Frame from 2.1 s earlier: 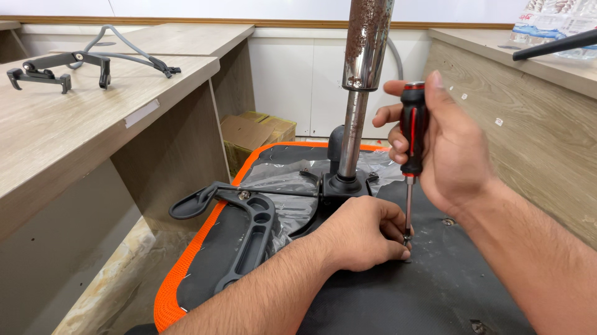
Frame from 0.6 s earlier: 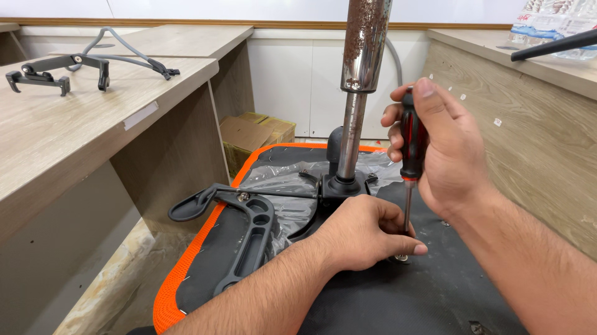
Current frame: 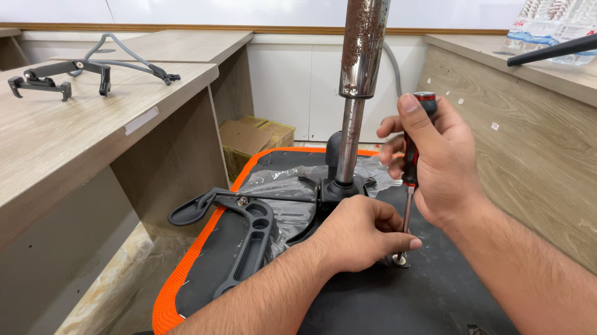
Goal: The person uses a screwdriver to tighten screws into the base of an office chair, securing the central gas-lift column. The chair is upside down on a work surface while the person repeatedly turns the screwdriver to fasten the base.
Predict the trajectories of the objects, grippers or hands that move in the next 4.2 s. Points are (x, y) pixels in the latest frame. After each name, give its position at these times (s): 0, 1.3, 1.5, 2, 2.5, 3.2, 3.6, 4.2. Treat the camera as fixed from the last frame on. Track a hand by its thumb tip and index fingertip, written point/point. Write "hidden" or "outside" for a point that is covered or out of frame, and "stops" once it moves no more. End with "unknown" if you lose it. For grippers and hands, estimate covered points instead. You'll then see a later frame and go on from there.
right hand: (416, 100)/(404, 115) (409, 100)/(404, 100) (422, 88)/(409, 93) (444, 90)/(403, 95) (411, 102)/(423, 98) (433, 107)/(422, 117) (459, 112)/(419, 123) (466, 119)/(423, 133)

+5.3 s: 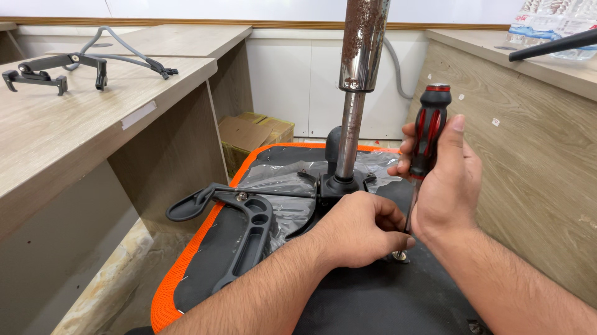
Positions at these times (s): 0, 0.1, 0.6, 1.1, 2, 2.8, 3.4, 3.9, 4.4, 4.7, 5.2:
red and black screwdriver: (421, 162) (419, 163) (425, 162) (421, 167) (430, 155) (433, 143) (424, 157) (426, 157) (436, 156) (456, 151) (454, 149)
dark metal screw: (399, 253) (399, 253) (400, 248) (399, 249) (399, 248) (398, 249) (397, 248) (394, 247) (398, 236) (395, 225) (400, 231)
left hand: (410, 246)/(401, 237) (409, 246)/(400, 238) (417, 229)/(415, 226) (419, 233)/(416, 227) (416, 229)/(411, 227) (414, 237)/(400, 226) (408, 230)/(391, 228) (406, 234)/(389, 224) (399, 250)/(393, 233) (397, 239)/(389, 227) (404, 246)/(397, 231)
right hand: (460, 116)/(415, 132) (449, 118)/(426, 131) (470, 118)/(417, 136) (435, 129)/(404, 140) (408, 144)/(410, 150) (421, 136)/(432, 128) (397, 150)/(408, 143) (403, 149)/(403, 143) (418, 142)/(408, 139) (443, 135)/(431, 131) (439, 133)/(429, 132)

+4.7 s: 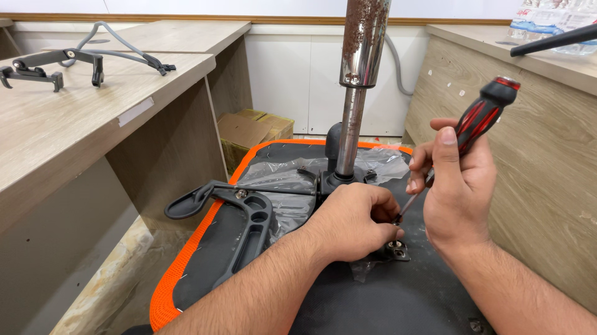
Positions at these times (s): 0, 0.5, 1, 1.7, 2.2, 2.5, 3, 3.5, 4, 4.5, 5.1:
red and black screwdriver: (460, 147) (458, 145) (458, 147) (454, 149) (463, 149) (465, 150) (460, 148) (458, 149) (454, 151) (451, 152) (444, 153)
dark metal screw: (396, 222) (402, 229) (401, 225) (389, 221) (397, 228) (397, 230) (402, 240) (405, 244) (406, 243) (405, 243) (400, 239)
left hand: (399, 237)/(391, 224) (406, 243)/(398, 228) (404, 238)/(399, 223) (400, 237)/(392, 222) (399, 251)/(401, 231) (401, 256)/(401, 235) (402, 264)/(400, 239) (408, 268)/(404, 242) (404, 266)/(402, 241) (403, 263)/(405, 237) (404, 263)/(396, 240)
right hand: (447, 131)/(434, 127) (443, 129)/(432, 128) (444, 131)/(431, 129) (443, 136)/(427, 139) (456, 133)/(439, 137) (457, 132)/(438, 137) (452, 133)/(430, 139) (448, 133)/(425, 139) (445, 134)/(423, 140) (436, 133)/(427, 140) (427, 136)/(423, 145)

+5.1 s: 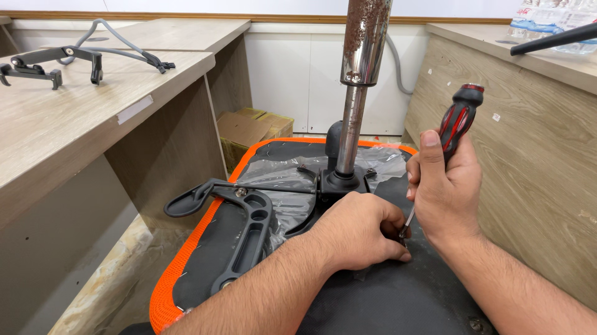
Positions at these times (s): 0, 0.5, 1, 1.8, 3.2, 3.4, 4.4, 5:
red and black screwdriver: (446, 152) (447, 152) (456, 158) (412, 186) (415, 187) (416, 186) (410, 191) (409, 180)
dark metal screw: (401, 238) (402, 239) (400, 238) (359, 153) (383, 168) (384, 167) (380, 168) (372, 189)
small metal washer: hidden hidden hidden (381, 153) (393, 169) (392, 166) (384, 166) hidden
left hand: (404, 262)/(397, 239) (404, 261)/(400, 234) (403, 258)/(400, 247) (373, 152)/(370, 157) (377, 169)/(376, 169) (374, 170)/(375, 170) (385, 172)/(384, 170) (374, 174)/(369, 182)
right hand: (429, 134)/(425, 143) (432, 131)/(422, 137) (474, 127)/(448, 138) (390, 157)/(390, 167) (403, 161)/(399, 170) (401, 158)/(402, 168) (393, 156)/(392, 174) (379, 173)/(374, 175)

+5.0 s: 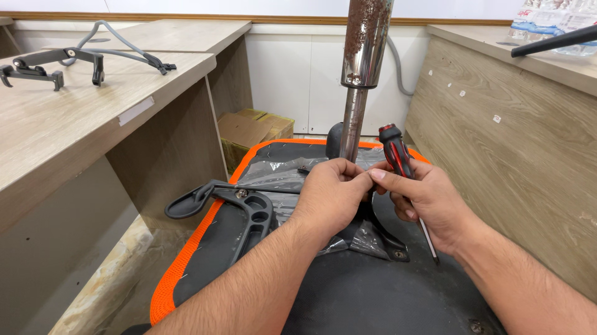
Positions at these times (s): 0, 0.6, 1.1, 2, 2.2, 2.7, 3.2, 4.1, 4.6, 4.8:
red and black screwdriver: (408, 181) (410, 180) (421, 188) (430, 184) (430, 185) (432, 184) (435, 171) (427, 155) (430, 152) (415, 158)
dark metal screw: (371, 189) (378, 195) (387, 205) (406, 247) (399, 243) (400, 247) stops
left hand: (373, 174)/(368, 182) (378, 177)/(376, 180) (395, 191)/(381, 191) (414, 235)/(397, 231) (404, 233)/(389, 229) (407, 239)/(395, 234) (408, 240)/(399, 232) (410, 245)/(397, 232) (407, 242)/(396, 233) (408, 238)/(397, 232)
right hand: (378, 173)/(373, 175) (385, 168)/(383, 176) (412, 151)/(391, 159) (431, 144)/(409, 158) (431, 144)/(409, 159) (464, 134)/(412, 152) (471, 131)/(431, 133) (438, 123)/(429, 120) (413, 127)/(429, 118) (424, 116)/(403, 114)

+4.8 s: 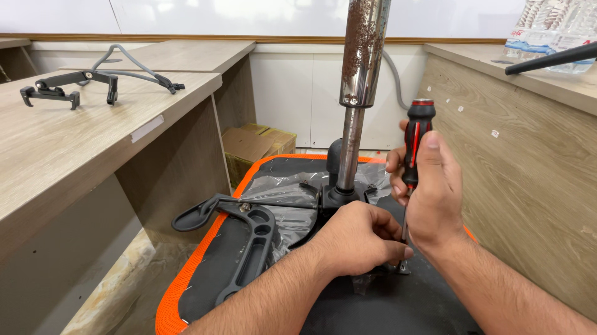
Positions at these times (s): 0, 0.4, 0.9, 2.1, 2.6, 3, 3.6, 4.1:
right hand: (418, 137)/(399, 134) (406, 138)/(394, 144) (397, 111)/(394, 119) (421, 106)/(394, 116) (405, 115)/(410, 114) (405, 115)/(407, 114) (419, 100)/(412, 110) (424, 99)/(399, 112)

